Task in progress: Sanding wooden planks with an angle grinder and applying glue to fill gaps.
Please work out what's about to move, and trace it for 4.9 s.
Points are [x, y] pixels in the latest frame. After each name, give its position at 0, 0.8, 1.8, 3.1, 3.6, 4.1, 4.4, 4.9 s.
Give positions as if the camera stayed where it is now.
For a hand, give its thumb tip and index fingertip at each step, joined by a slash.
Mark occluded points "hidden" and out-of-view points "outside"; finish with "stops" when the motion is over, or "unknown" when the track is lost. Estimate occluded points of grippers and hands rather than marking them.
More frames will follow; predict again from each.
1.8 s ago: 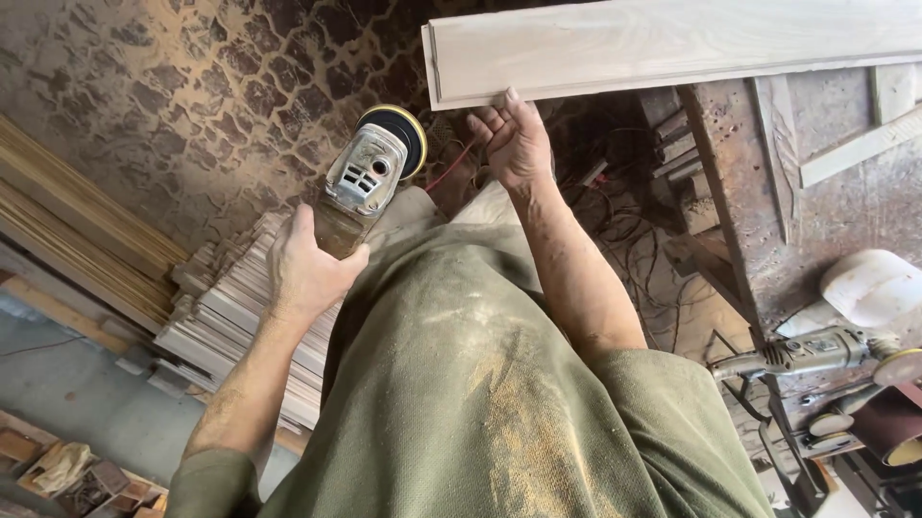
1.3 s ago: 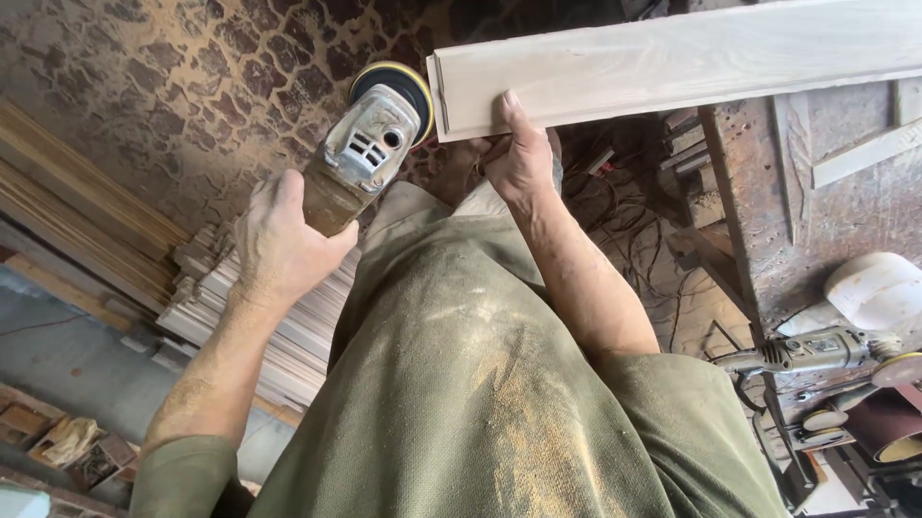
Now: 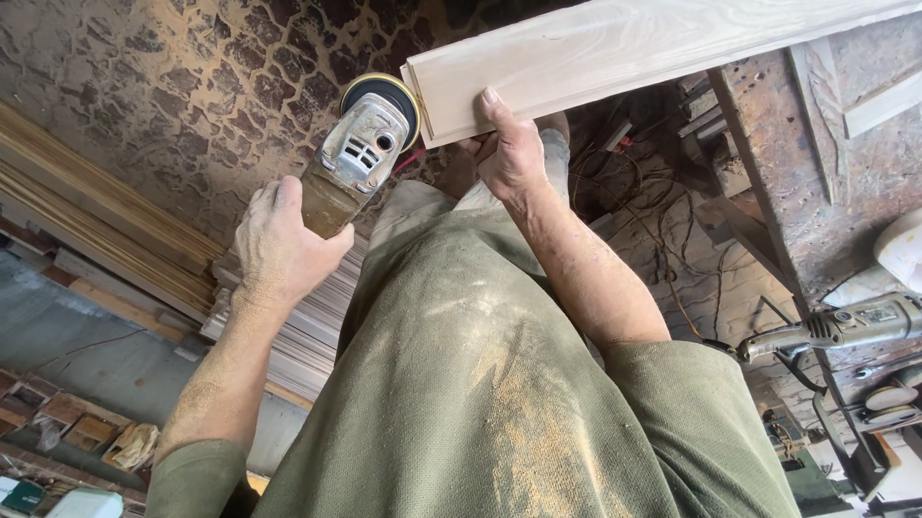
pale wooden plank: [677, 40] [699, 28] outside outside outside outside outside outside
angle grinder with sanding disc: [354, 164] [370, 193] outside outside [838, 203] [892, 206] stops
left hand: [343, 224]/[299, 199] [351, 243]/[317, 211] [226, 514]/[110, 390] [640, 44]/outside outside outside unknown
right hand: [494, 96]/[478, 98] [507, 82]/[490, 79] [424, 364]/[386, 296] [770, 228]/[761, 240] [703, 233]/[706, 209] unknown

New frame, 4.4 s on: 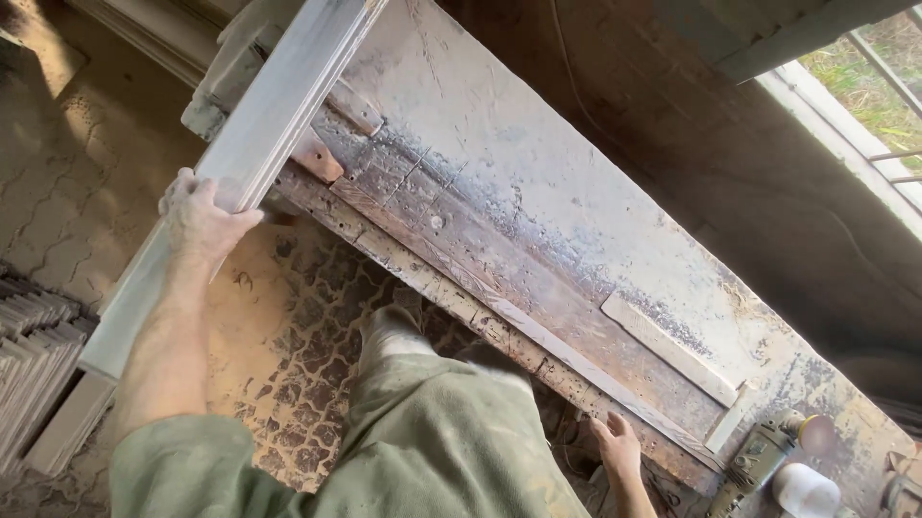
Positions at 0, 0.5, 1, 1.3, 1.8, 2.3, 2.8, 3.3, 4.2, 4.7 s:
pale wooden plank: [245, 158] [262, 134] [262, 134] [262, 134] [262, 134] [262, 134] [262, 134] [262, 134] [262, 134] hidden
left hand: [259, 215]/[223, 195] [396, 148]/[369, 140] [516, 138]/[496, 93] [466, 32]/[424, 27] [537, 123]/[546, 115] [544, 146]/[534, 144] [620, 172]/[585, 129] [789, 399]/[786, 385] [771, 258]/[755, 223] [763, 365]/[756, 341]
right hand: [593, 422]/[609, 416] [570, 420]/[579, 414] [579, 430]/[586, 427] [558, 443]/[564, 438] [578, 357]/[580, 357] [519, 455]/[520, 450] [600, 403]/[603, 404] [705, 393]/[729, 401] [743, 384]/[768, 389] [727, 402]/[754, 403]

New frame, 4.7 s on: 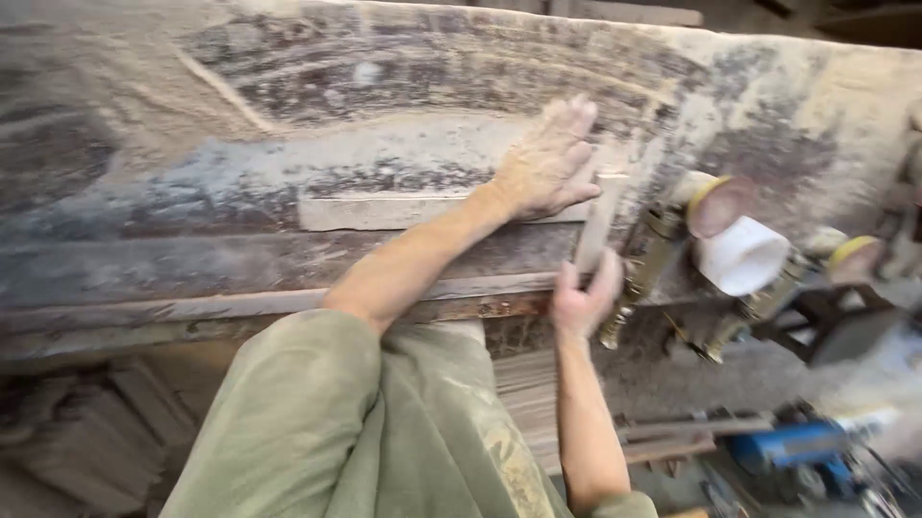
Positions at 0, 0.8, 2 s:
white plastic cup with glue bottle: [740, 256] [740, 242] [82, 75]
left hand: [594, 194]/[590, 143] [336, 45]/outside [88, 249]/[60, 249]
right hand: [564, 267]/[605, 250] [701, 259]/[714, 265] [134, 110]/[119, 96]

